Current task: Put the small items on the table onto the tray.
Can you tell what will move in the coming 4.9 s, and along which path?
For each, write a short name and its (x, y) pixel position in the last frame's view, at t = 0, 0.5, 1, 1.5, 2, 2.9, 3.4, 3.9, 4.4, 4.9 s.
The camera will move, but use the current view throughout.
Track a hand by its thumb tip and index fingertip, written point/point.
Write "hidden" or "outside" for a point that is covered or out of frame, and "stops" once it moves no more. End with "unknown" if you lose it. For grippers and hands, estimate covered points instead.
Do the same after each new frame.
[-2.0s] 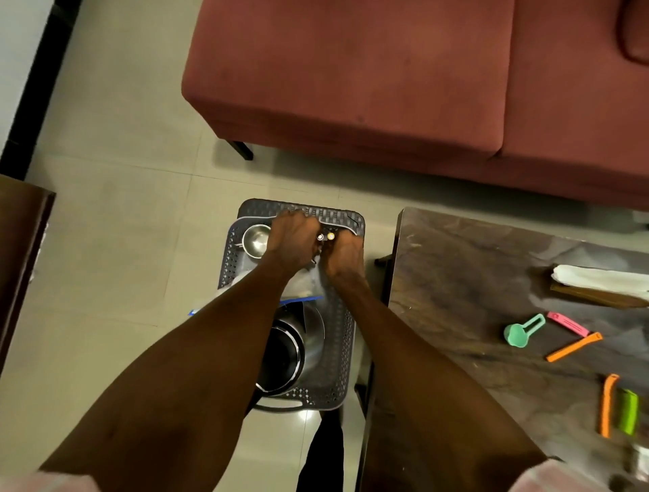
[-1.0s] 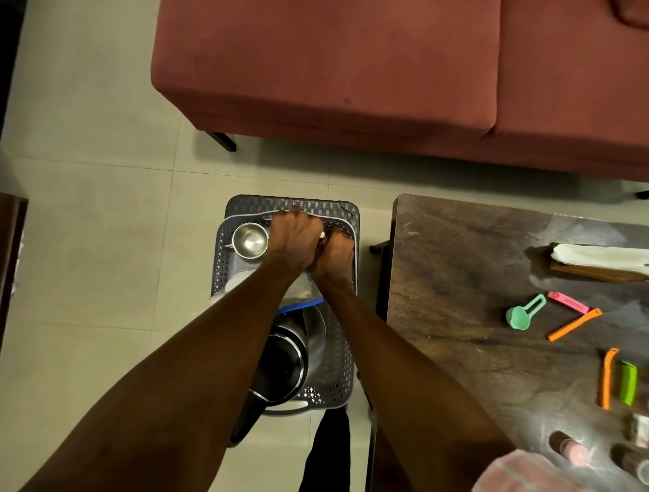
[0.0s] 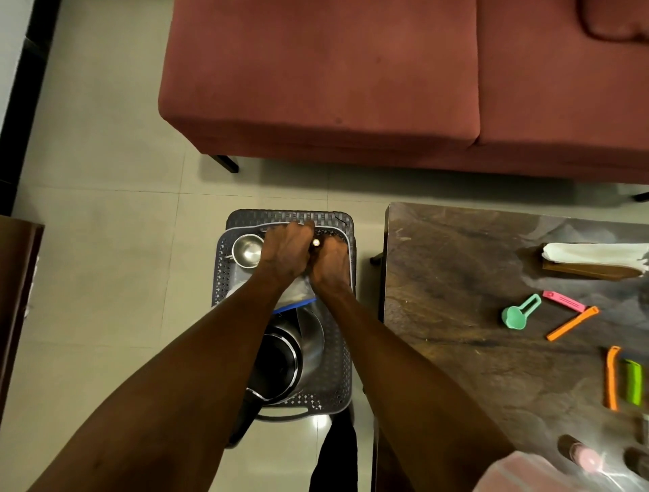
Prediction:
white battery with gold cap: (315, 242) (317, 241) (319, 245) (317, 242) (316, 244) (323, 237) (329, 233) (325, 239) (328, 244) (322, 241)
left hand: (310, 240)/(308, 227) (304, 237)/(304, 233) (313, 243)/(314, 239) (304, 243)/(309, 228) (308, 241)/(307, 233) (308, 248)/(313, 240) (305, 223)/(315, 220) (315, 230)/(311, 228) (307, 242)/(308, 242) (309, 243)/(307, 238)
right hand: (316, 250)/(315, 247) (315, 251)/(316, 249) (322, 245)/(306, 251) (316, 250)/(314, 249) (317, 249)/(317, 247) (321, 244)/(323, 237) (327, 237)/(330, 228) (330, 237)/(329, 221) (322, 240)/(321, 240) (321, 246)/(323, 229)

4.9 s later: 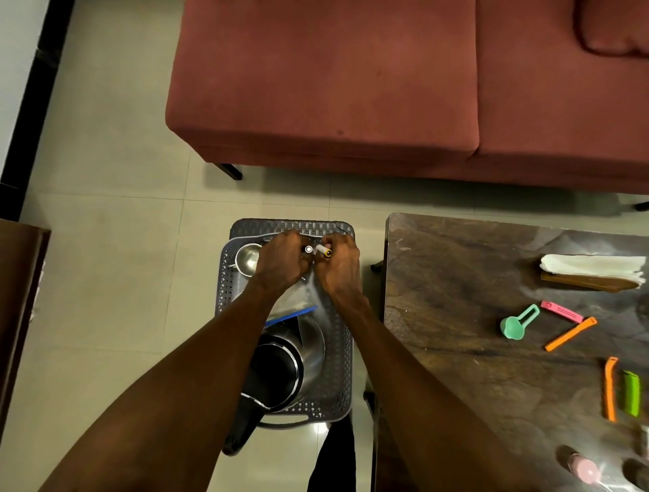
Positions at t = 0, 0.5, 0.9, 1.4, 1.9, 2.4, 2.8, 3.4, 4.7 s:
left hand: (311, 253)/(309, 248) (315, 253)/(319, 239) (311, 257)/(311, 248) (308, 251)/(306, 239) (309, 254)/(308, 245) (307, 253)/(304, 249) (306, 252)/(303, 248) (315, 256)/(308, 242) outside
right hand: (323, 255)/(324, 239) (325, 259)/(330, 243) (322, 258)/(329, 257) (316, 256)/(317, 248) (313, 260)/(314, 249) (319, 262)/(318, 251) (312, 263)/(315, 253) (324, 268)/(332, 252) outside

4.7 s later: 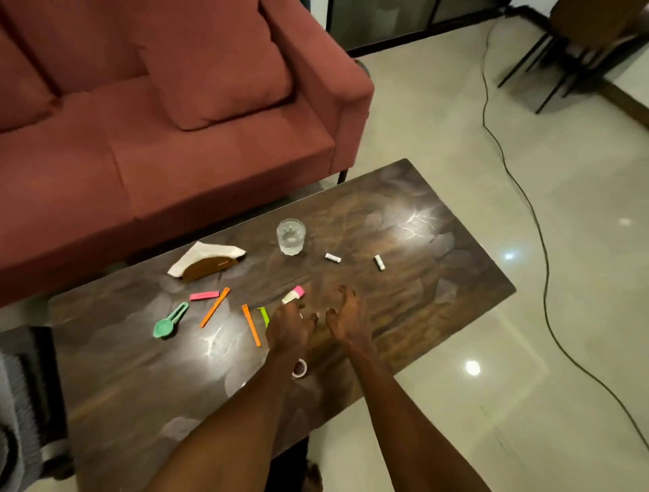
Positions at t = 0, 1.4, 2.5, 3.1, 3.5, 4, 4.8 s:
white battery with gold cap: (333, 258) (352, 252) outside outside outside outside outside
white battery with gold cap: (379, 263) (372, 243) outside outside outside outside outside
left hand: (317, 314)/(304, 299) (348, 257)/(347, 252) outside outside outside outside outside
right hand: (329, 307)/(345, 286) (372, 248)/(369, 243) (4, 441)/(2, 432) outside outside outside outside

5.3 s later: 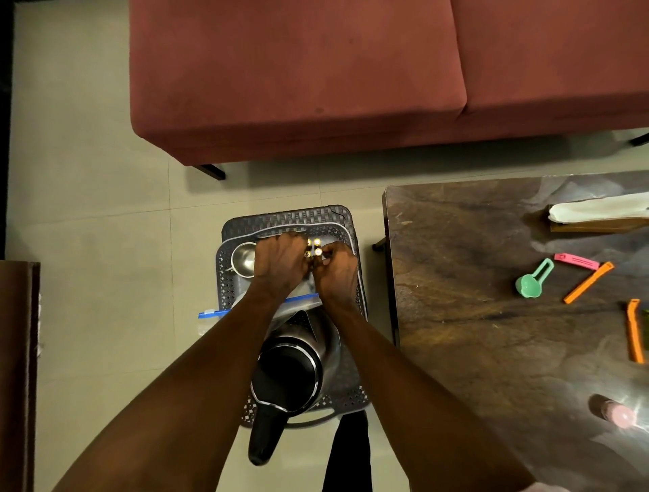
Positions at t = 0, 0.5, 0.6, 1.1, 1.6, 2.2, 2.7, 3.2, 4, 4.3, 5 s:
orange bag clip: (589, 282) (589, 282) (589, 282) (589, 282) (589, 282) (595, 280) (572, 282) (466, 284) (340, 251) (340, 260) (332, 274)
orange bag clip: (635, 331) (635, 331) (635, 331) (635, 331) (635, 331) (635, 319) (628, 319) (528, 304) (371, 263) (357, 263) (344, 269)
left hand: (307, 256)/(297, 249) (308, 260)/(296, 235) (309, 261)/(300, 237) (432, 265)/(424, 259) (625, 348)/(613, 340) (614, 312)/(602, 307) (594, 308)/(579, 304) (497, 324)/(491, 329) (352, 277)/(336, 275) (345, 282)/(336, 283) (353, 306)/(346, 305)
right hand: (323, 258)/(324, 254) (320, 262)/(322, 256) (320, 264)/(322, 257) (455, 269)/(455, 253) outside outside (647, 332)/outside (536, 309)/(545, 306) (369, 261)/(373, 260) (355, 260)/(359, 257) (343, 261)/(354, 251)

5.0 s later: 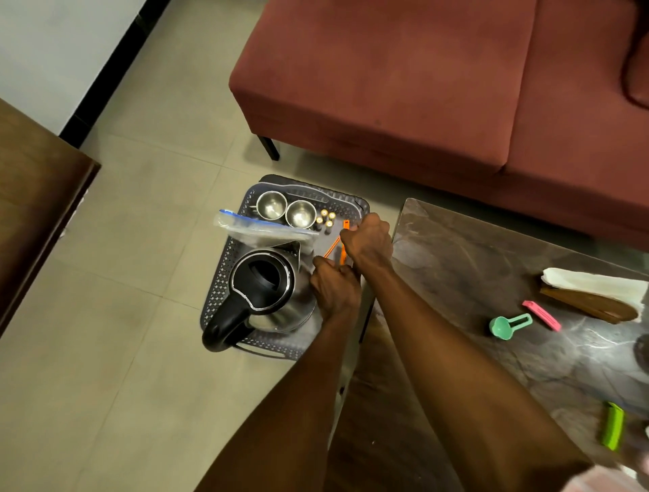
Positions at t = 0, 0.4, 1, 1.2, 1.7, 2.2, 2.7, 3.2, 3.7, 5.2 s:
pink bag clip: (542, 315) (542, 315) (542, 315) (542, 315) (542, 315) (544, 318) (527, 295) (345, 235) (342, 235) (334, 248)
green bag clip: (612, 426) (612, 426) (618, 428) (612, 427) (590, 399) (564, 368) (548, 343) (386, 250) (363, 241) (342, 247)
left hand: (340, 268)/(334, 267) (399, 291)/(393, 288) (598, 431)/(587, 425) (616, 440)/(613, 436) (594, 404)/(588, 398) (562, 323)/(565, 309) (549, 309)/(539, 301) (350, 248)/(341, 247) (340, 246)/(336, 246) (417, 299)/(413, 301)
right hand: (347, 231)/(359, 229) (438, 281)/(439, 281) (645, 458)/(641, 455) (636, 443)/outside (607, 413)/(610, 415) (581, 377)/(584, 375) (560, 351)/(564, 350) (386, 255)/(396, 257) (362, 243)/(368, 244) (445, 299)/(449, 305)

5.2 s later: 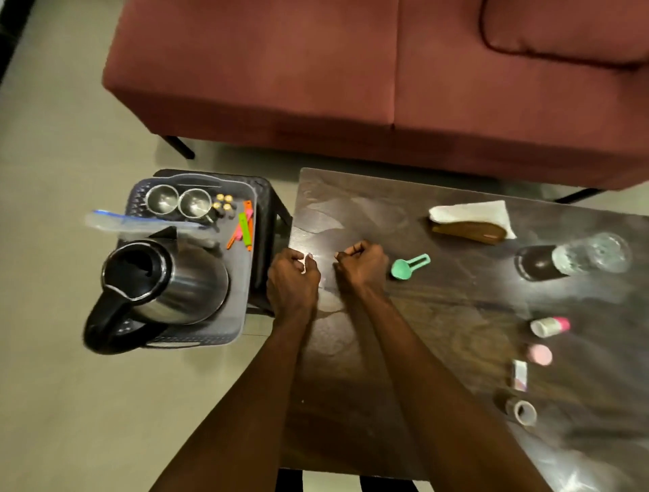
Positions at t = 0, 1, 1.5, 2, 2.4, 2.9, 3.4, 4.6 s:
mint green measuring scoop: (407, 268) (434, 276) (492, 301) (494, 319) (434, 309) (251, 244) (229, 217) (254, 218)
left hand: (307, 257)/(305, 261) (442, 286)/(426, 272) (499, 309)/(481, 293) (496, 325)/(477, 307) (423, 315)/(420, 289) (248, 255)/(225, 234) (239, 258)/(238, 253) (374, 295)/(366, 276)
right hand: (339, 253)/(344, 257) (555, 323)/(560, 321) unknown

